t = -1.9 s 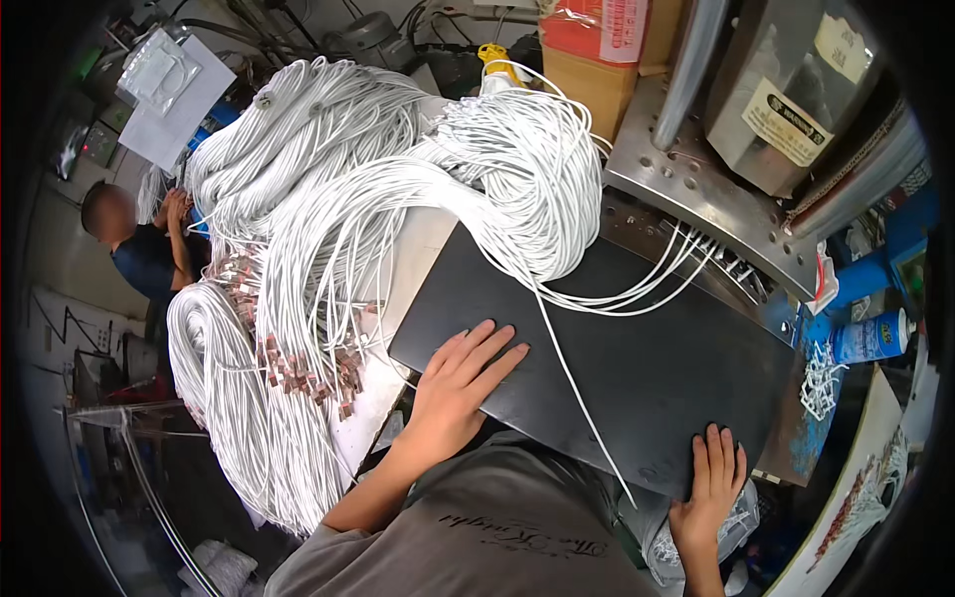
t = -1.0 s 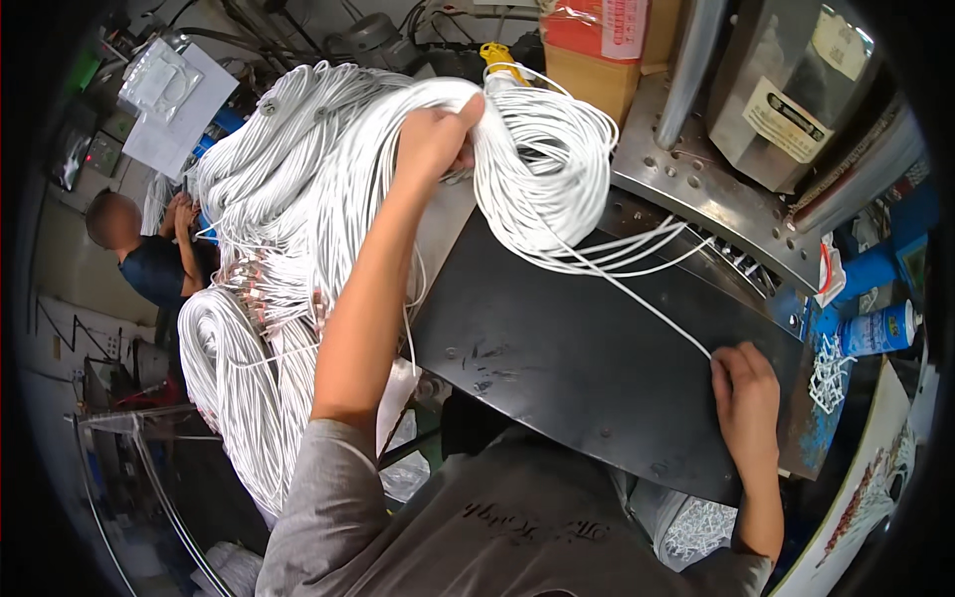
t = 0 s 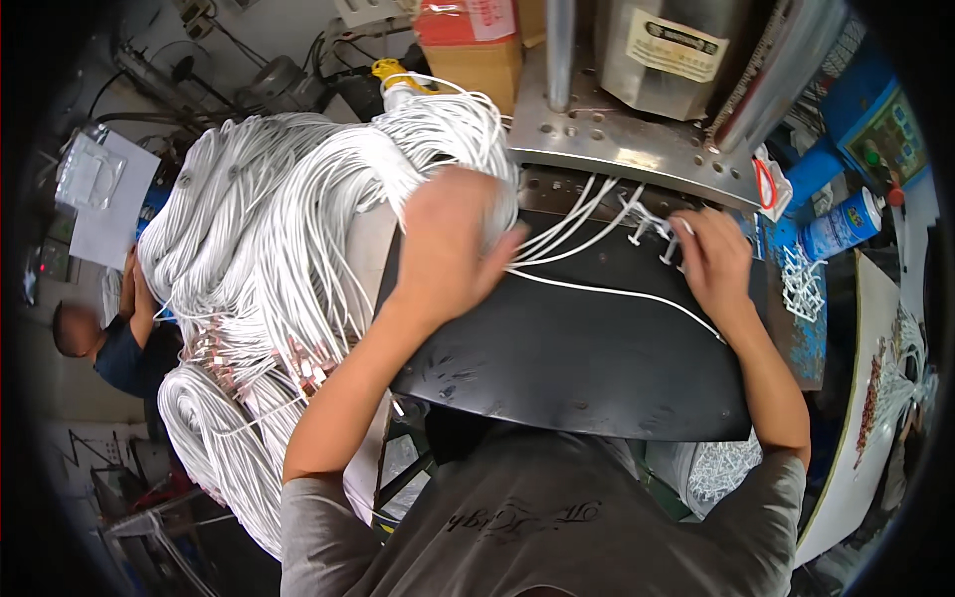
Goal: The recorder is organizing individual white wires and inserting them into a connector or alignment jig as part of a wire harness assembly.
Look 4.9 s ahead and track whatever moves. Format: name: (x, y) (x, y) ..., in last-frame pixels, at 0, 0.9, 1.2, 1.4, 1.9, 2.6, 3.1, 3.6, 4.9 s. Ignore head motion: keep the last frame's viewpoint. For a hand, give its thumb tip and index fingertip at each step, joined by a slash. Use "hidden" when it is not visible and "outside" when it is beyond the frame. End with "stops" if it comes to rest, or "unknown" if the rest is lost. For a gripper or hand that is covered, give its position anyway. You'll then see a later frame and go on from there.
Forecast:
white cable bundle with bare metal plugs: (185, 385) (185, 385) (190, 402) (180, 409) hidden (152, 259) (259, 244) (390, 294) (438, 281)
left hand: (497, 212)/(466, 169) (167, 363)/(171, 362) (181, 357)/(186, 360) (153, 384)/(162, 381) unknown
right hand: (680, 230)/(679, 220) (715, 269)/(718, 267) (680, 265)/(686, 263) (683, 278)/(690, 278) (426, 443)/(325, 374) (263, 265)/(247, 317) (562, 347)/(524, 343) (681, 315)/(691, 319) (727, 280)/(731, 273)

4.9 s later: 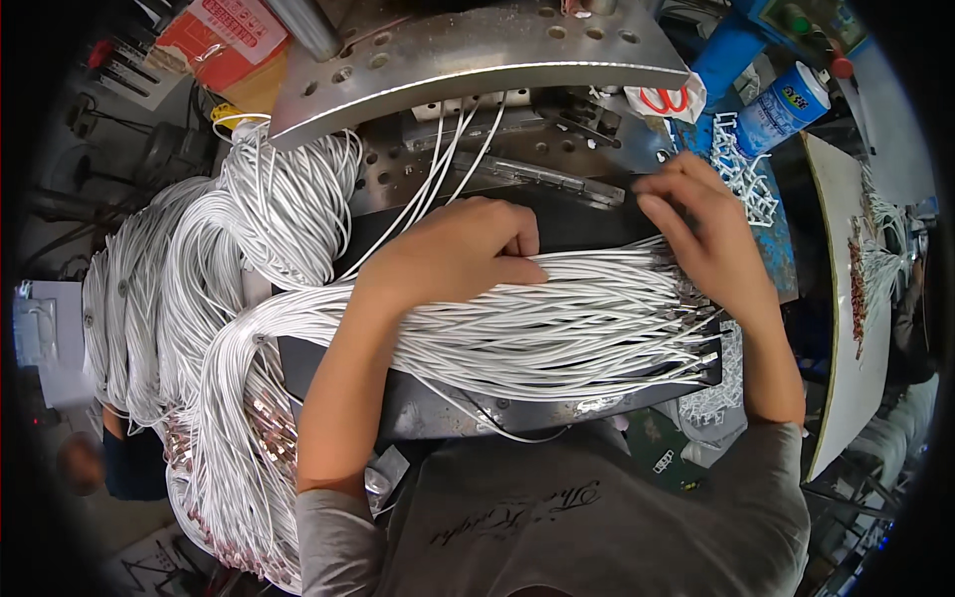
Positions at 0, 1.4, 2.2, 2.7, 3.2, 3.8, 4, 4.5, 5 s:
metal jig bar: (552, 179) (578, 183) (555, 156) (533, 157) (549, 162) (576, 153) (572, 153) (571, 158) (565, 150)
set of four white cables: (575, 260) (607, 286) (535, 285) (543, 285) (552, 277) (562, 262) (568, 257) stops
left hand: (532, 274)/(521, 257) (635, 299)/(635, 311) (580, 223)/(572, 235) (591, 213)/(593, 226) (578, 200)/(581, 220) (574, 191)/(581, 202) (564, 190)/(570, 197) (552, 175)/(566, 185) (548, 178)/(561, 189)
right hand: (642, 212)/(647, 202) (624, 217)/(629, 201) (590, 190)/(582, 166) (596, 173)/(571, 165) (588, 197)/(575, 163) (608, 183)/(600, 154) (611, 183)/(602, 161) (608, 190)/(602, 167) (616, 175)/(606, 156)

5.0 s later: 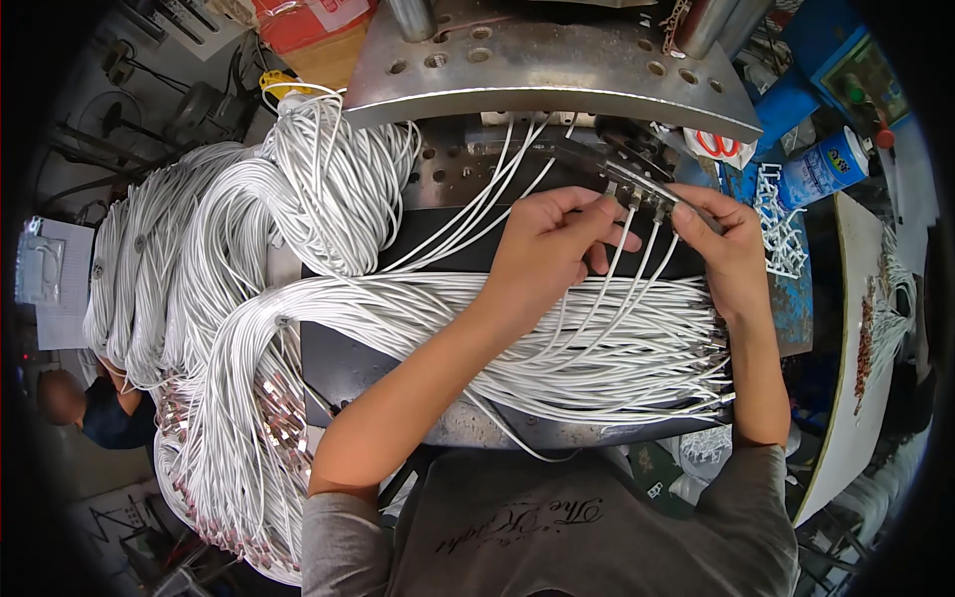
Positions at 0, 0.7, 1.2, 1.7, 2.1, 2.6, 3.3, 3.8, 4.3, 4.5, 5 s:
metal jig bar: (627, 179) (656, 213) (638, 248) (638, 248) (638, 248) (638, 248) (604, 211) hidden hidden hidden hidden
metal jig bar: hidden hidden hidden hidden hidden (557, 170) (619, 212) stops
white plastic runner: hidden hidden hidden hidden hidden (585, 177) (588, 207) stops
set of four white cables: (497, 187) (497, 187) (446, 232) (438, 229) (607, 179) hidden hidden hidden hidden hidden hidden
set of four white cables: (615, 281) (637, 281) (633, 306) (633, 306) (633, 306) (633, 306) (621, 258) (595, 182) (550, 188) (555, 190) (536, 201)
left hand: (611, 205)/(619, 218) (621, 233)/(612, 228) (558, 159)/(555, 148) (570, 135)/(552, 149) (584, 244)/(579, 245) (420, 210)/(416, 183) (630, 314)/(624, 301) (593, 143)/(575, 153) (564, 142)/(545, 109) (558, 138)/(538, 92) (552, 176)/(533, 119)
right hand: (672, 212)/(662, 191) (682, 236)/(678, 211) (628, 117)/(626, 94) (612, 105)/(611, 70) (629, 96)/(625, 70) (640, 167)/(648, 153) (675, 219)/(678, 207) (627, 89)/(630, 62) (591, 136)/(588, 111) (571, 152)/(571, 114) (580, 140)/(582, 123)

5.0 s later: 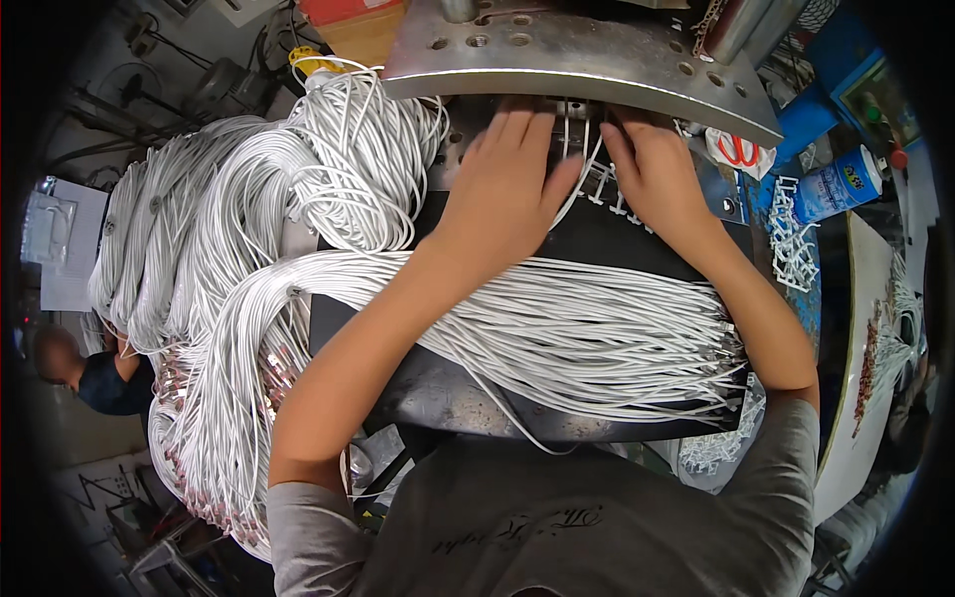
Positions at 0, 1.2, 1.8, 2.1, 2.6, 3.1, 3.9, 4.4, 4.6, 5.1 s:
metal jig bar: (644, 204) (644, 204) (644, 204) (644, 204) (644, 204) (644, 204) (671, 219) (650, 188) (635, 193) (646, 185)
white plastic runner: (612, 193) (612, 193) (612, 193) (624, 200) (641, 224) (761, 214) (757, 205) stops
set of four white cables: hidden hidden hidden hidden (610, 271) (638, 276) (610, 350) (603, 317) (582, 324) (600, 315)
left hand: (577, 168)/(561, 111) (409, 413)/(473, 371) (516, 393)/(554, 322) (572, 289)/(571, 257) (577, 279)/(566, 265) (605, 283)/(595, 277) (672, 317)/(669, 330) (660, 262)/(651, 277) (654, 274)/(640, 278) (664, 253)/(655, 271)
right hand: (605, 137)/(607, 121) (687, 426)/(667, 374) (698, 350)/(708, 288) (665, 210)/(665, 189) (657, 237)/(664, 228) (771, 207)/(788, 197) (707, 260)/(714, 235) (669, 260)/(662, 241) (665, 241)/(665, 215) (676, 219)/(654, 202)

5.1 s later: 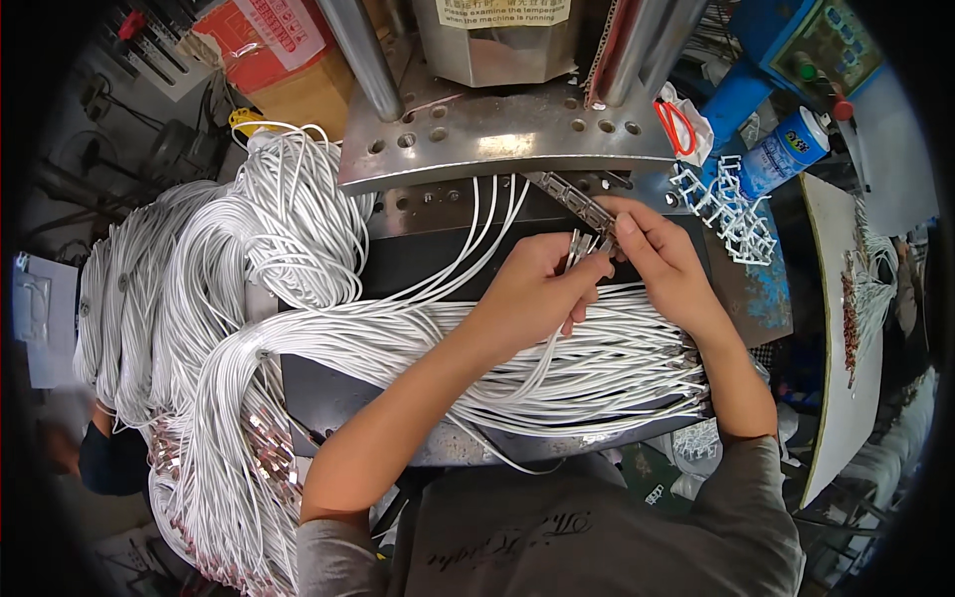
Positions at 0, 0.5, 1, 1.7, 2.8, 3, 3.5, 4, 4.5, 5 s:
metal jig bar: hidden hidden hidden hidden hidden hidden hidden hidden (483, 182) (557, 191)
metal jig bar: (575, 200) (563, 206) (582, 212) (584, 209) (619, 235) (581, 251) (591, 255) (591, 255) (591, 255) (575, 232)
white plastic runner: hidden hidden hidden hidden hidden hidden hidden hidden (520, 198) (551, 178)
set of four white cables: (489, 224) (489, 224) (489, 224) (489, 224) (489, 224) (482, 153) (506, 148) (551, 190) (253, 164) hidden
set of four white cables: (555, 331) (562, 327) (570, 321) (579, 306) (603, 288) (601, 304) (601, 304) (601, 304) (601, 304) (594, 266)
left hand: (607, 260)/(603, 279) (613, 256)/(612, 277) (600, 242)/(597, 262) (588, 236)/(592, 252) (572, 244)/(560, 242) (548, 195)/(533, 166) (532, 178)/(517, 171) (533, 263)/(530, 253) (385, 228)/(376, 214) (611, 323)/(612, 300)
right hand: (615, 224)/(592, 212) (623, 218)/(593, 212) (608, 249)/(599, 211) (623, 237)/(610, 212) (643, 250)/(640, 221) (625, 238)/(617, 215) (575, 123)/(572, 87) (591, 118)/(591, 85) (593, 187)/(604, 176) (643, 233)/(647, 222)

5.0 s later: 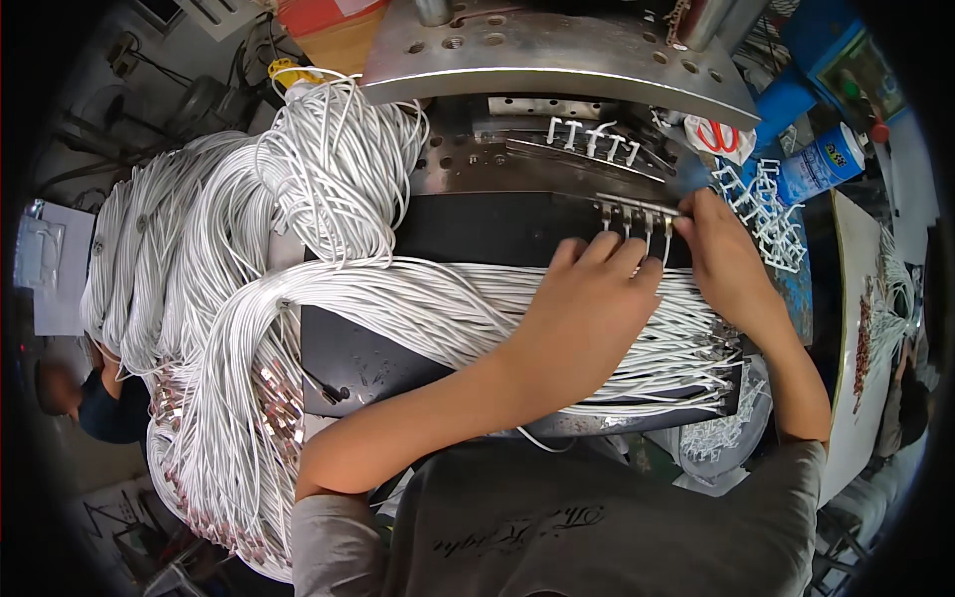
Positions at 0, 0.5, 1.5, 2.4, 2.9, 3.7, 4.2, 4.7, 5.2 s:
white plastic runner: (594, 142) (594, 142) (594, 142) (594, 142) (594, 142) (606, 205) (612, 213) (641, 205) (743, 198)
set of four white cables: (636, 246) (590, 133) (552, 179) stops
set of four white cables: hidden hidden hidden hidden hidden (599, 274) (603, 265) (612, 260) (655, 270)
left hand: (648, 305)/(651, 282) (594, 150)/(579, 162) (555, 121)/(537, 82) (404, 416)/(475, 384) (410, 418)/(472, 387) (559, 284)/(545, 269) (563, 276)/(554, 263) (573, 275)/(570, 260) (627, 283)/(616, 289)
right hand: (683, 223)/(688, 212) (631, 97)/(633, 66) (571, 127)/(573, 101) (684, 411)/(654, 361) (668, 416)/(654, 369) (652, 251)/(654, 233) (626, 216)/(622, 205) (676, 208)/(674, 204) (733, 198)/(740, 188)

